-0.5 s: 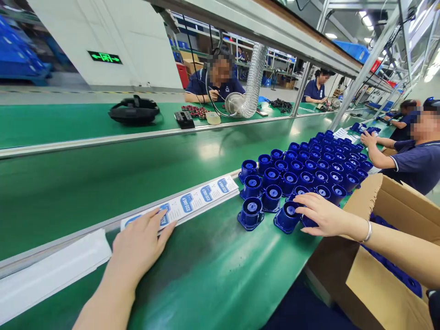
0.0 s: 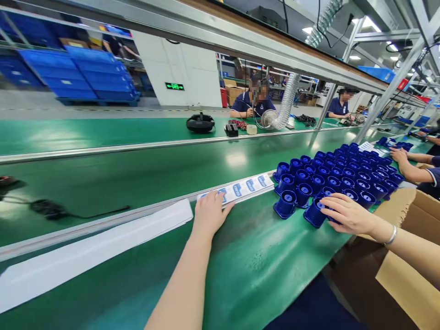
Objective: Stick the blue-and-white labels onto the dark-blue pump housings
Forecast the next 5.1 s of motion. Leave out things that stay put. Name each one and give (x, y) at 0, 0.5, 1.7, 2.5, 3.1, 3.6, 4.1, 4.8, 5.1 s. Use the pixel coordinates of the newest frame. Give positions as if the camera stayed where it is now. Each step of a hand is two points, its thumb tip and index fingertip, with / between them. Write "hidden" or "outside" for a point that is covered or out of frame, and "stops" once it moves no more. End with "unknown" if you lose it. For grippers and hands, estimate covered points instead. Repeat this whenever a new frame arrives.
thick stack of label sheets: (237, 190) (229, 196) (234, 194) (232, 198) (233, 197) (219, 208) (226, 216) (225, 218) (223, 219)
left hand: (230, 202)/(224, 194) (222, 212)/(198, 193) (211, 193)/(202, 198) (214, 203)/(204, 203) (215, 200)/(201, 200) (188, 216)/(169, 220) (192, 232)/(185, 220) (168, 227)/(169, 220) (175, 212)/(175, 206)
right hand: (330, 220)/(320, 213) (243, 199)/(249, 184) (250, 198)/(256, 186) (251, 201)/(257, 188) (251, 201)/(255, 189) (253, 199)/(264, 181) (263, 206)/(263, 191) (258, 206)/(261, 198) (259, 207)/(260, 201)

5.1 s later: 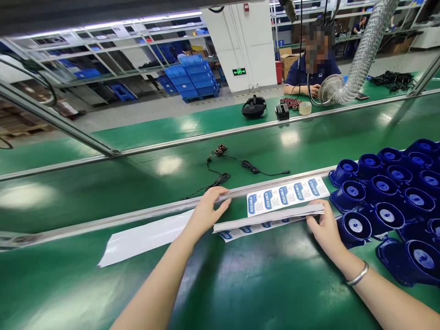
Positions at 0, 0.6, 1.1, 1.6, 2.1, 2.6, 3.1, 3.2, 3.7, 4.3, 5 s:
thick stack of label sheets: (269, 221) (268, 224) (267, 225) (267, 226) (267, 226) (267, 230) (266, 229) (266, 229) (268, 222) (270, 226) (264, 220)
thin stack of label sheets: (285, 195) (287, 194) (288, 197) (289, 195) (277, 196) (285, 202) (284, 200) (276, 205) hidden hidden hidden
left hand: (230, 202)/(231, 194) (262, 212)/(257, 197) (264, 219)/(259, 201) (257, 205)/(255, 204) (248, 208)/(245, 209) (263, 222)/(259, 204) (249, 209)/(241, 213) (239, 214)/(232, 220) (221, 253)/(223, 220) (235, 241)/(224, 225) (234, 231)/(228, 226)

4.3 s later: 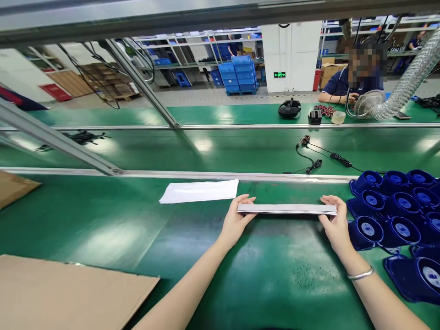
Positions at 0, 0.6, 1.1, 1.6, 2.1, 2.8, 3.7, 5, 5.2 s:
thick stack of label sheets: (287, 209) (282, 203) (279, 199) (278, 187) stops
single sheet of blue-and-white labels: hidden hidden hidden hidden hidden (280, 187) (281, 186) (285, 263) (303, 278)
left hand: (256, 211)/(250, 198) (256, 205)/(251, 201) (256, 200)/(249, 199) (256, 184)/(248, 176) (269, 201)/(265, 187) (271, 197)/(273, 192) unknown
right hand: (320, 212)/(328, 199) (321, 209)/(324, 201) (318, 205)/(321, 196) (312, 189)/(314, 178) (299, 194)/(301, 184) (296, 201)/(292, 193) (296, 202)/(292, 192) (313, 260)/(312, 263) (326, 296)/(312, 289)

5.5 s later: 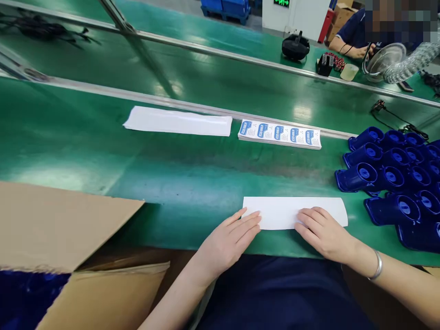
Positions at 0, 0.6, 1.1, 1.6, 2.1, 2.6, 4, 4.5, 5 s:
single sheet of blue-and-white labels: (292, 213) (293, 210) (292, 208) (293, 207) (287, 206) (287, 205) (277, 202) stops
left hand: (250, 233)/(262, 231) (260, 222)/(259, 228) (265, 217)/(263, 226) (267, 208)/(265, 216) (263, 215)/(260, 220) (264, 213)/(257, 221) (257, 208)/(248, 219) stops
right hand: (306, 231)/(296, 227) (289, 226)/(290, 229) (284, 221)/(286, 227) (285, 216)/(290, 219) (297, 216)/(303, 221) (295, 215)/(301, 217) (302, 211)/(308, 216) (303, 215)/(307, 213) (302, 205)/(307, 209)

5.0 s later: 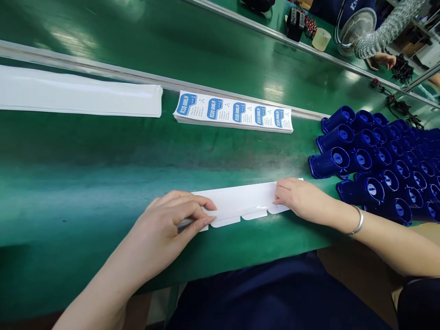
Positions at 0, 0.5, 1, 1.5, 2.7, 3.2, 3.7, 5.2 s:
single sheet of blue-and-white labels: (241, 203) (243, 201) (242, 202) (243, 202) (245, 196) (251, 186) (234, 198) (242, 181)
left hand: (214, 218)/(203, 231) (213, 219)/(204, 229) (214, 221)/(204, 227) (215, 221)/(205, 226) (209, 207)/(192, 219) unknown
right hand: (275, 202)/(281, 205) (295, 199)/(298, 205) (294, 200)/(299, 208) (296, 203)/(299, 209) (286, 190)/(295, 192) (283, 183)/(288, 183) (287, 186)/(293, 186) (256, 157)/(254, 138)

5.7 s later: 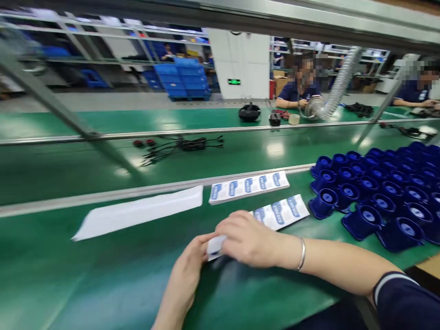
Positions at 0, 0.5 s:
single sheet of blue-and-white labels: (260, 222) (246, 220)
blue-and-white label: (217, 245) (299, 176)
left hand: (207, 239)/(217, 237) (210, 229)/(207, 227)
right hand: (220, 251)/(224, 254) (316, 211)/(302, 177)

